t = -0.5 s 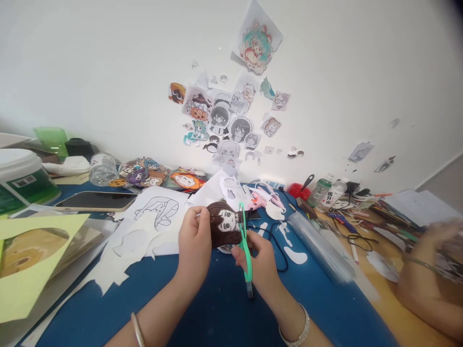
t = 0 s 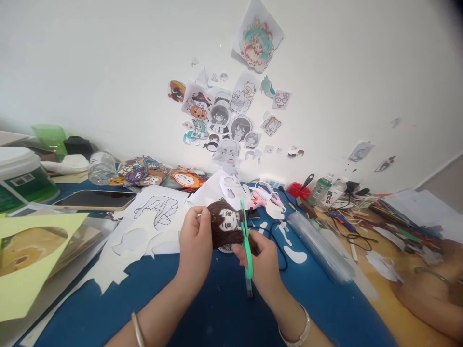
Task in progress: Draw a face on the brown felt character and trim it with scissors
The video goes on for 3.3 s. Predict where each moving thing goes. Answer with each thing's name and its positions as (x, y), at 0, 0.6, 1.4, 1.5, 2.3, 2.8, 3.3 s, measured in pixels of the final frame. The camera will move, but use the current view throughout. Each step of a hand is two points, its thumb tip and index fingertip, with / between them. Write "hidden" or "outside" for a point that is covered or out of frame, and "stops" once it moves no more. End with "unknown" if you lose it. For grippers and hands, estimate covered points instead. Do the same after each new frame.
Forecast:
brown-haired felt character cutout: (226, 223) (196, 306) stops
green scissors: (247, 245) (262, 221) (236, 233) (237, 232) (235, 227) (232, 228) (200, 205)
left hand: (207, 209)/(210, 217) (215, 269)/(211, 274) (237, 229)/(239, 233) (236, 226)/(238, 232) (237, 227)/(242, 229) (231, 223)/(237, 223) (195, 215)/(195, 208)
right hand: (229, 242)/(236, 247) (250, 222)/(251, 226) (231, 241)/(235, 232) (236, 239)/(238, 229) (237, 233)/(236, 221) (237, 237)/(234, 222) (241, 237)/(243, 227)

